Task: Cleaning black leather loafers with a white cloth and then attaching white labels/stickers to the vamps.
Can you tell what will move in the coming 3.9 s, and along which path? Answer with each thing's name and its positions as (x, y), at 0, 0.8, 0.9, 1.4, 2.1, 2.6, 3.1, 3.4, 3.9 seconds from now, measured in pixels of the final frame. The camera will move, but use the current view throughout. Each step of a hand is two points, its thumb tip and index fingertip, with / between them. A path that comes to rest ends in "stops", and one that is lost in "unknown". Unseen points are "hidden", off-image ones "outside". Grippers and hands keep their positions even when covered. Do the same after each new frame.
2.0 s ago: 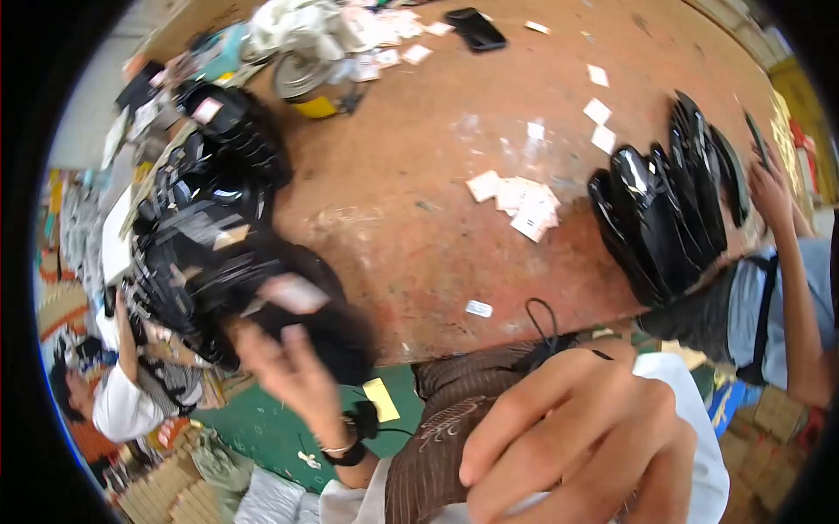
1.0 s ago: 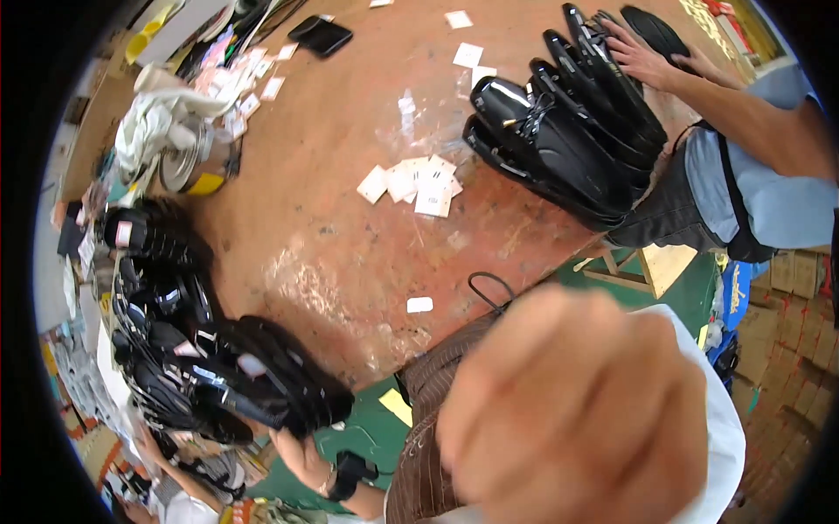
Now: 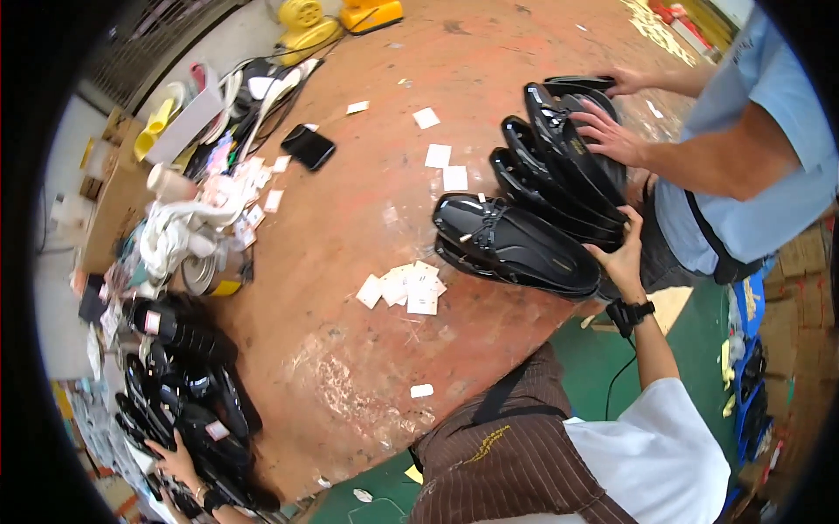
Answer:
stack of five black loafers: (515, 245) (229, 393) (222, 427) (325, 405) (292, 436) stops
white cloth: (170, 236) (170, 236) (170, 236) (172, 240) (138, 228) (183, 361) (204, 402) (249, 409) (250, 380)
left hand: (171, 433)/(144, 436) (318, 453)/(294, 409) (302, 468)/(273, 446) (368, 426)/(298, 438) (289, 447)/(254, 444) (170, 401)/(184, 346) (215, 407)/(185, 382) (220, 420)/(215, 379) (237, 421)/(226, 401)
right hand: (582, 245)/(619, 205) (368, 434)/(343, 429) (359, 462)/(329, 464) (181, 251)/(166, 215) (119, 197)/(125, 199) (140, 317)/(134, 338) (230, 379)/(221, 324) (249, 412)/(244, 369) (254, 384)/(243, 365)

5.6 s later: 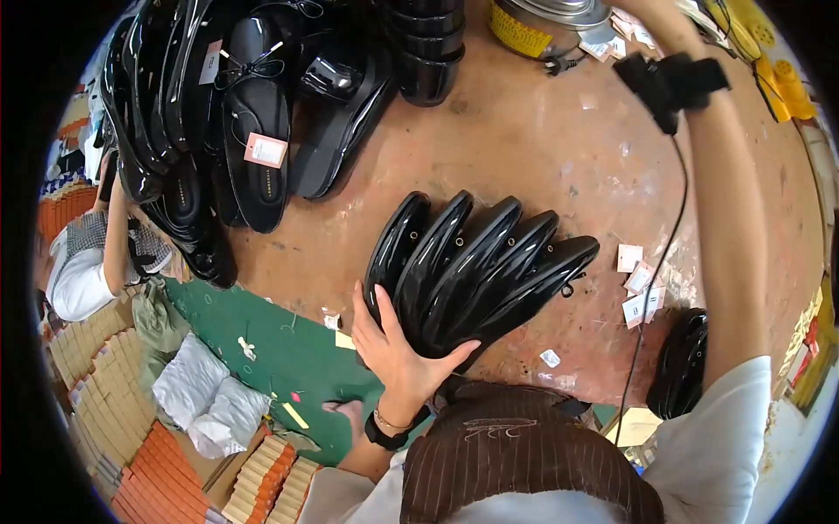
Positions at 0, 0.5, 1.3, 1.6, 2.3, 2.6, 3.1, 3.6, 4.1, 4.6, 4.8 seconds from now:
stack of five black loafers: (465, 278) (466, 279) (432, 340) (431, 330) (438, 303) (449, 322) (449, 322) (481, 303) (481, 292) (456, 306) (489, 309)
white cloth: hidden hidden (441, 231) (451, 178) (389, 395) (434, 427) (672, 352) (646, 319) (521, 366) (642, 321) (636, 322)
single black loafer: hidden hidden (548, 368) (548, 368) (548, 368) (548, 368) (581, 328) (559, 291) (559, 291) (557, 304) (548, 311)
left hand: (474, 336)/(378, 281) (477, 326)/(372, 282) (328, 335)/(375, 284) (310, 329)/(380, 283) (292, 301)/(377, 279) (319, 305)/(374, 269) (544, 303)/(546, 303) (491, 317)/(472, 265) (487, 340)/(440, 298) (508, 302)/(506, 296) (494, 321)/(490, 327)

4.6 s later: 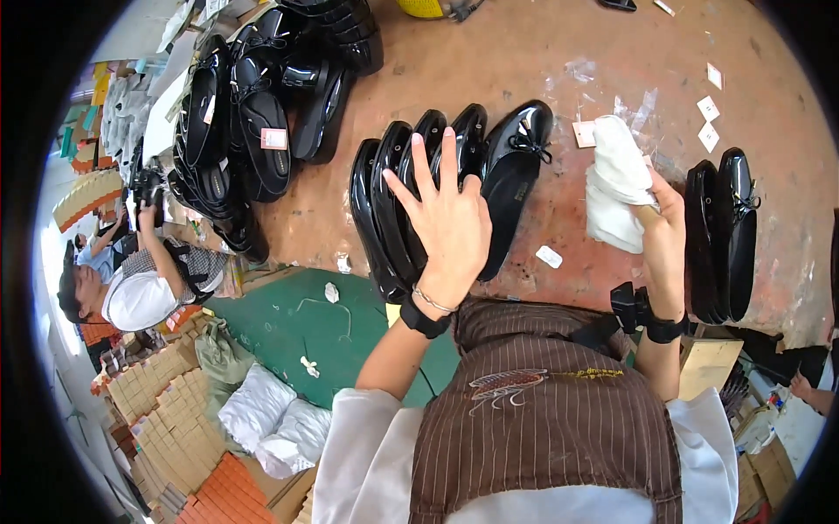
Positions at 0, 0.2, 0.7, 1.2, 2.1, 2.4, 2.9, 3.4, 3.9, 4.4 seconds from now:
stack of five black loafers: (413, 196) (438, 189) (438, 193) (432, 205) (428, 232) (438, 250) (443, 267) (456, 265) (457, 267) (446, 245)
white cloth: (619, 183) (612, 187) (594, 203) (543, 218) (496, 297) (458, 292) (425, 144) (359, 193) (457, 141) (478, 321)
single black loafer: (511, 181) (494, 180) (489, 191) (487, 221) hidden hidden hidden hidden hidden hidden
left hand: (474, 198)/(469, 193) (462, 215)/(455, 216) (456, 225)/(452, 222) (438, 268)/(356, 214) (405, 291)/(413, 268) (438, 294)/(445, 270) (443, 285)/(448, 260) (470, 297)/(483, 268) (493, 277)/(509, 256) (485, 319)/(505, 305)
right hand: (632, 209)/(617, 167) (628, 213)/(611, 172) (611, 223)/(594, 194) (560, 221)/(544, 197) (564, 306)/(542, 292) (496, 273)/(469, 278) (459, 166)/(427, 176) (376, 181)/(363, 193) (495, 156)/(463, 154) (507, 329)/(498, 314)

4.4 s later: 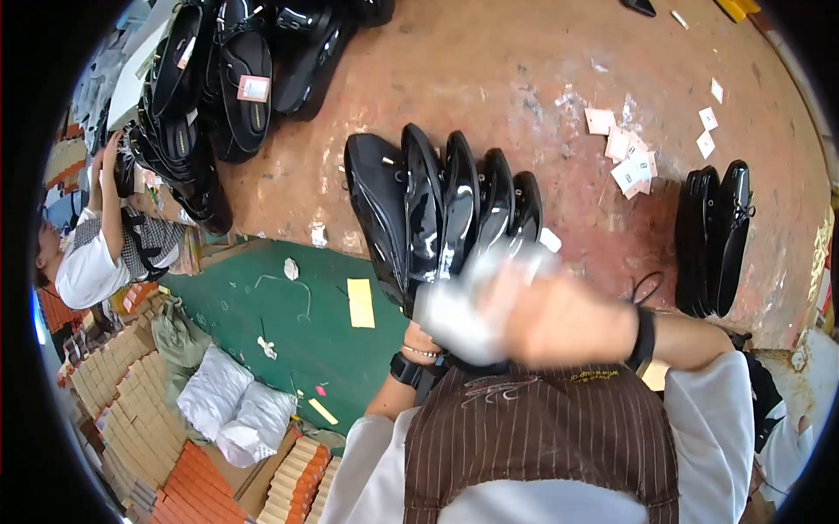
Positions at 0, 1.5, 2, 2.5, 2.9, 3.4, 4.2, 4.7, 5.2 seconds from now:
stack of five black loafers: (439, 223) hidden (177, 13) (166, 27) stops
stack of four black loafers: (712, 238) (712, 238) (706, 232) (704, 170) (295, 138) (442, 159) (448, 192) (460, 174) (439, 171)
white cloth: (472, 308) (563, 101) (481, 135) (481, 135) (481, 135) (545, 61) (412, 103) (401, 296) (474, 222)
right hand: (509, 318)/(500, 302) (560, 146)/(554, 116) (727, 273)/(749, 263) (698, 284)/(715, 243) (487, 149)/(508, 72) (538, 72)/(543, 37) (413, 125)/(398, 84) (416, 293)/(391, 283) (498, 230)/(483, 200)

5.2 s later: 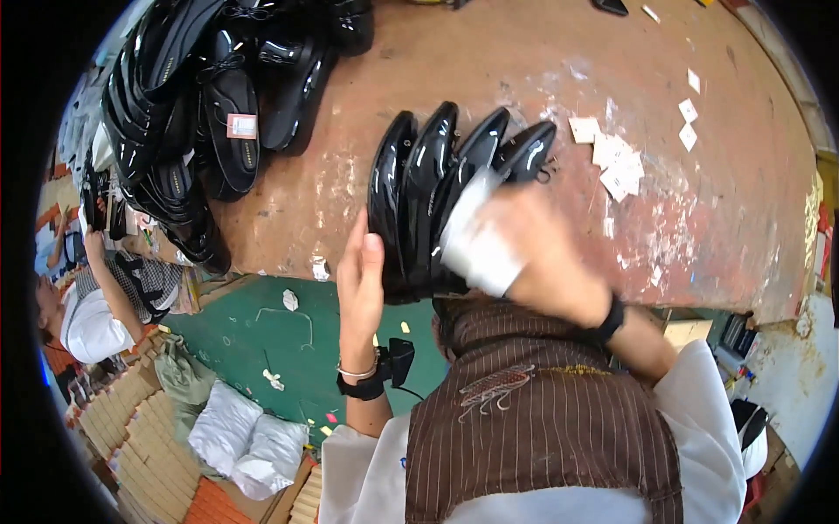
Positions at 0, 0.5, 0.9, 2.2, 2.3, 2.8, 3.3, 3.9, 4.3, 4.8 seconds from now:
stack of four black loafers: (439, 190) (447, 178) (402, 179) (390, 177) (377, 162) (476, 164) (479, 185) (506, 178) stops
white cloth: (478, 238) (537, 210) (412, 310) (468, 351) (490, 317) outside stops
left hand: (383, 236)/(361, 204) (435, 231)/(369, 173) (393, 274)/(424, 244) (379, 246)/(412, 220) (376, 232)/(411, 204) (494, 224)/(458, 178) (487, 248)/(464, 203) (733, 505)/(807, 411) (747, 476)/(794, 406) (760, 432)/(780, 391)
right hand: (503, 244)/(488, 216) (539, 224)/(542, 185) (446, 326)/(412, 320) (497, 355)/(451, 352) (524, 322)/(490, 306) unknown

